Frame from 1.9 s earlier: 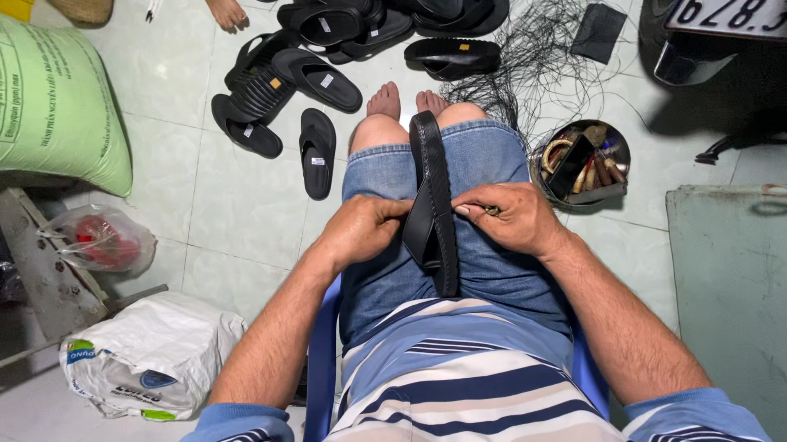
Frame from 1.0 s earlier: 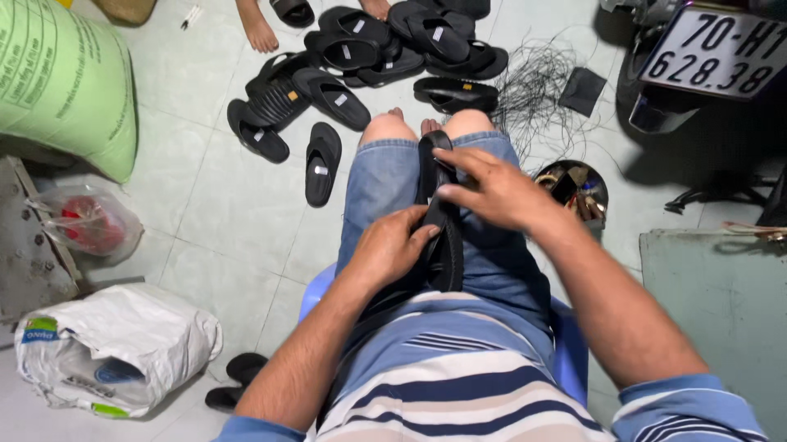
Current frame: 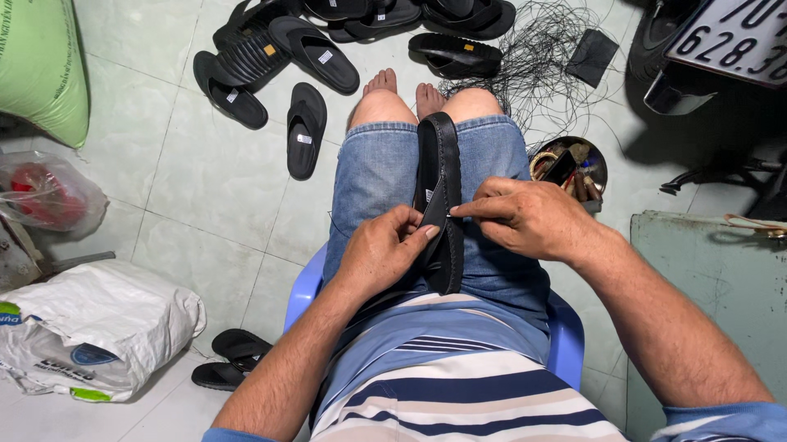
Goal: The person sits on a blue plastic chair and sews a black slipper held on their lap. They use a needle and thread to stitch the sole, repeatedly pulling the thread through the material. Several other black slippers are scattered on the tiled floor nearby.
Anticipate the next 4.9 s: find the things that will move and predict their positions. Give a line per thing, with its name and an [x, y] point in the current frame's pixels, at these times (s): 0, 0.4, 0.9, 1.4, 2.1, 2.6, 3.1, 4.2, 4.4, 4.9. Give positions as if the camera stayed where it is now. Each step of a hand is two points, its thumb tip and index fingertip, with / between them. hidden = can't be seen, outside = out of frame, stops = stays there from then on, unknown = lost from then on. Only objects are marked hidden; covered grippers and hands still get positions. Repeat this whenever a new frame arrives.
sewing awl with brass end: [460, 215] [459, 214] [459, 213] [458, 212] [536, 225] [473, 220] hidden [486, 206] [495, 219] [457, 210]
black sewing thread: hidden hidden [402, 221] [434, 198] [491, 212] [466, 225] hidden [457, 197] [463, 211] [467, 154]
left hand: [433, 231]/[423, 226] [460, 243]/[455, 234] [391, 238]/[395, 233] [428, 225]/[432, 200] [463, 224]/[467, 210] [451, 250]/[453, 242] [405, 241]/[421, 217] [404, 201]/[429, 185] [389, 205]/[412, 188] [413, 224]/[420, 183]
right hand: [480, 222]/[459, 214] [472, 237]/[463, 226] [463, 224]/[455, 218] [461, 227]/[452, 213] [511, 243]/[493, 181] [472, 230]/[481, 223] [721, 167]/[730, 139] [454, 200]/[452, 195] [470, 223]/[468, 218] [479, 218]/[461, 208]

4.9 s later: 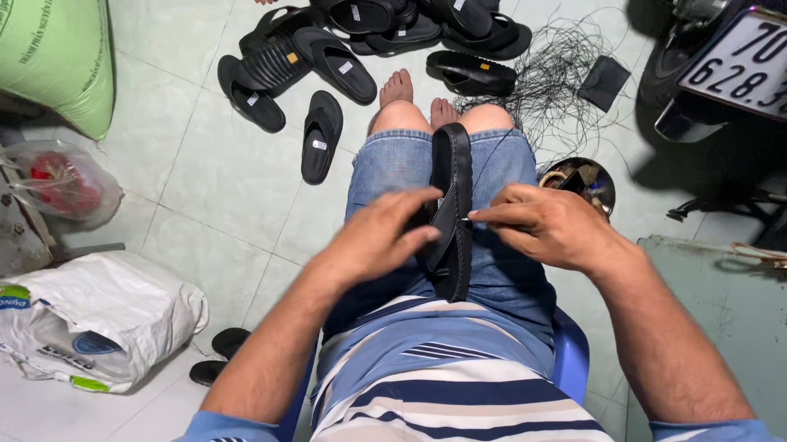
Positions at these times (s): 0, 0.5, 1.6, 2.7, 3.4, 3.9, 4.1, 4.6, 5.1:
black flip-flop slipper: [450, 211] [448, 211] [451, 212] [456, 208] [460, 206] [466, 207] [461, 210] [457, 208] [456, 214]
sewing awl with brass end: [472, 220] hidden hidden hidden [482, 224] [492, 219] [496, 218] [506, 213] [517, 217]
black sewing thread: [486, 166] hidden hidden [500, 204] [486, 193] [484, 199] [484, 201] [482, 207] [485, 213]
left hand: [429, 231]/[438, 191] [451, 241]/[442, 229] [443, 247]/[449, 235] [427, 228]/[475, 208] [463, 249]/[464, 241] [442, 240]/[450, 226] [427, 229]/[444, 207] [403, 191]/[422, 179] [414, 223]/[435, 205]
right hand: [494, 228]/[476, 218] [491, 230]/[471, 220] [478, 232]/[471, 223] [549, 224]/[519, 201] [483, 231]/[486, 228] outside [589, 208]/[581, 179] [482, 211]/[485, 204] [491, 214]/[488, 205]

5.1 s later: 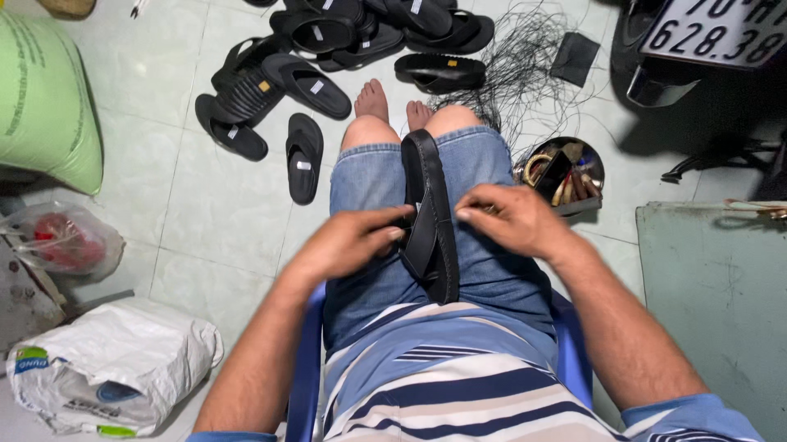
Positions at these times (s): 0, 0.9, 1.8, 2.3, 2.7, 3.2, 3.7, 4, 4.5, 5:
sewing awl with brass end: [489, 210] [442, 213] hidden hidden hidden [460, 217] [724, 162] [477, 212] [476, 204] [497, 237]
black sewing thread: [457, 211] hidden [404, 221] [437, 213] [468, 205] [453, 218] [452, 213] [452, 209] [446, 204] [368, 229]
left hand: [389, 232]/[409, 210] [424, 233]/[422, 231] [391, 231]/[398, 225] [402, 232]/[432, 197] [457, 234]/[458, 213] [433, 245]/[431, 238] [397, 234]/[406, 214] [401, 229]/[406, 225] [408, 227]/[419, 204] [309, 206]/[328, 210]
right hand: [463, 211]/[460, 203] [467, 217]/[443, 216] [446, 225]/[439, 218] [465, 231]/[443, 216] [513, 213]/[470, 191] [454, 222]/[456, 211] [734, 142]/[745, 128] [451, 214]/[449, 202] [445, 202]/[445, 199] [480, 255]/[469, 234]

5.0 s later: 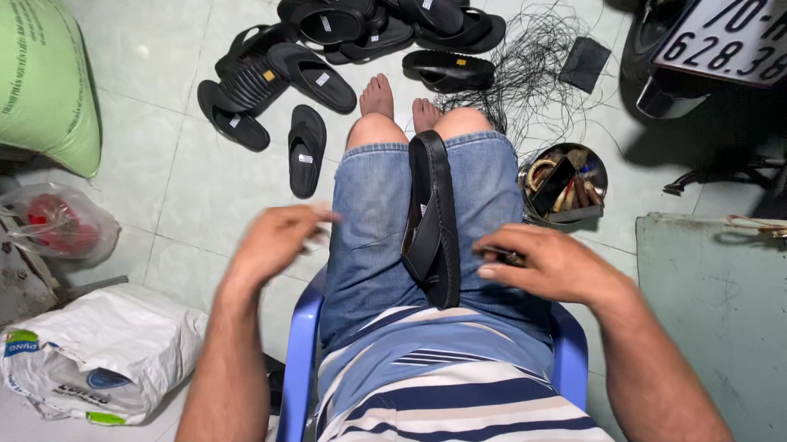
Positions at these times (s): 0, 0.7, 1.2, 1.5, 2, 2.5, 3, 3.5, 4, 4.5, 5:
sewing awl with brass end: [504, 255] [451, 225] [461, 225] [458, 223] hidden hidden hidden [512, 227] [487, 235] [487, 225] [487, 215]
black sewing thread: [375, 239] [369, 243] [364, 246] [364, 246] [396, 254] [422, 225] [451, 227] [480, 228] [460, 244] [460, 230] [459, 215]
left hand: [318, 214]/[336, 219] [428, 249]/[423, 234] [456, 252]/[458, 238] [451, 250]/[456, 236] [380, 254]/[382, 252] [415, 228]/[425, 219] [408, 232]/[449, 212] [452, 228]/[457, 224] [436, 258]/[441, 252] [406, 241]/[418, 225] [398, 216]/[408, 191]
right hand: [486, 272]/[476, 251] [472, 233]/[450, 226] [484, 233]/[464, 226] [468, 233]/[456, 226] [465, 237]/[453, 230] [461, 233]/[451, 225] [498, 240]/[466, 224] [482, 254]/[469, 198] [461, 250]/[459, 252] [495, 226]/[484, 202] [462, 217]/[460, 210]

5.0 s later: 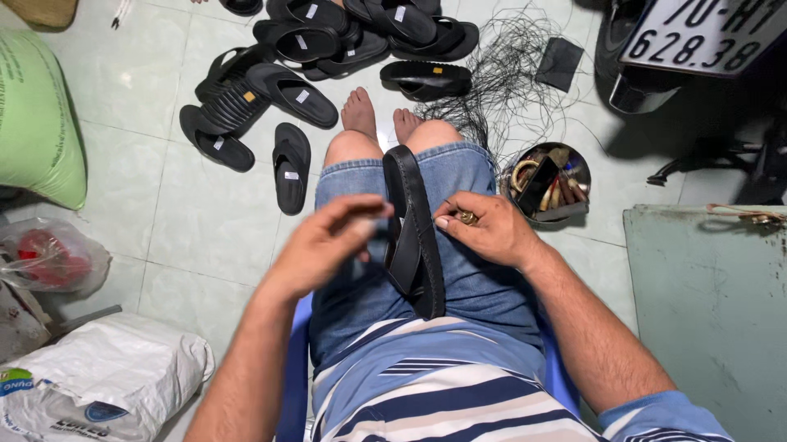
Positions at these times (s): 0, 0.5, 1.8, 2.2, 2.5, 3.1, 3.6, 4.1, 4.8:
sewing awl with brass end: [465, 217] [471, 215] hidden hidden hidden [495, 231] [451, 235] [609, 148] [460, 219]
black sewing thread: [438, 220] [443, 223] hidden [398, 236] [420, 232] [461, 226] [438, 237] [436, 231] [432, 222]
left hand: [372, 228]/[381, 201] [373, 245]/[395, 222] [399, 249]/[406, 238] [394, 243]/[401, 231] [401, 248]/[410, 216] [425, 232]/[429, 225] [416, 258]/[424, 253] [386, 245]/[392, 212] [389, 240]/[396, 207]
right hand: [440, 222]/[438, 215] [446, 227]/[438, 208] [431, 243]/[429, 239] [427, 236]/[423, 230] [429, 241]/[421, 229] [465, 257]/[450, 190] [444, 243]/[450, 237] [608, 132]/[596, 107] [433, 224]/[431, 215]

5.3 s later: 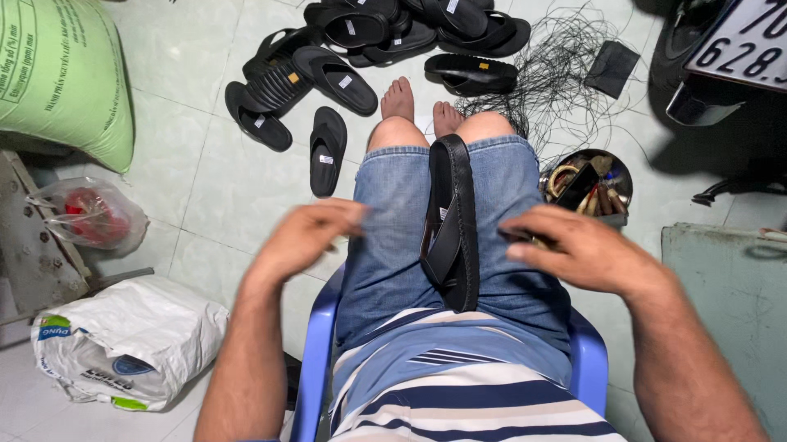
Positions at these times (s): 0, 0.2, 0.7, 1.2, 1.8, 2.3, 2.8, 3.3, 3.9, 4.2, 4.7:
sewing awl with brass end: [524, 237] [490, 217] [471, 217] [478, 216] hidden hidden hidden [486, 221] [493, 219] [496, 218] [509, 211]
black sewing thread: [393, 219] [393, 231] hidden hidden [413, 240] [456, 229] [500, 218] [477, 225] [482, 219] [485, 216] [479, 210]
left hand: [357, 221]/[365, 232] [362, 202]/[346, 164] [449, 235]/[446, 226] [474, 239]/[474, 225] [404, 239]/[409, 236] [442, 232]/[460, 196] [481, 231]/[483, 204] [460, 245]/[463, 237] [438, 233]/[447, 212] [427, 234]/[435, 228] [436, 232]/[442, 205]
right hand: [511, 254]/[498, 230] [516, 232]/[483, 213] [495, 228]/[472, 219] [497, 222]/[480, 217] [479, 224]/[472, 218] [480, 226]/[471, 218] [538, 227]/[501, 199] [485, 224]/[491, 222] unknown

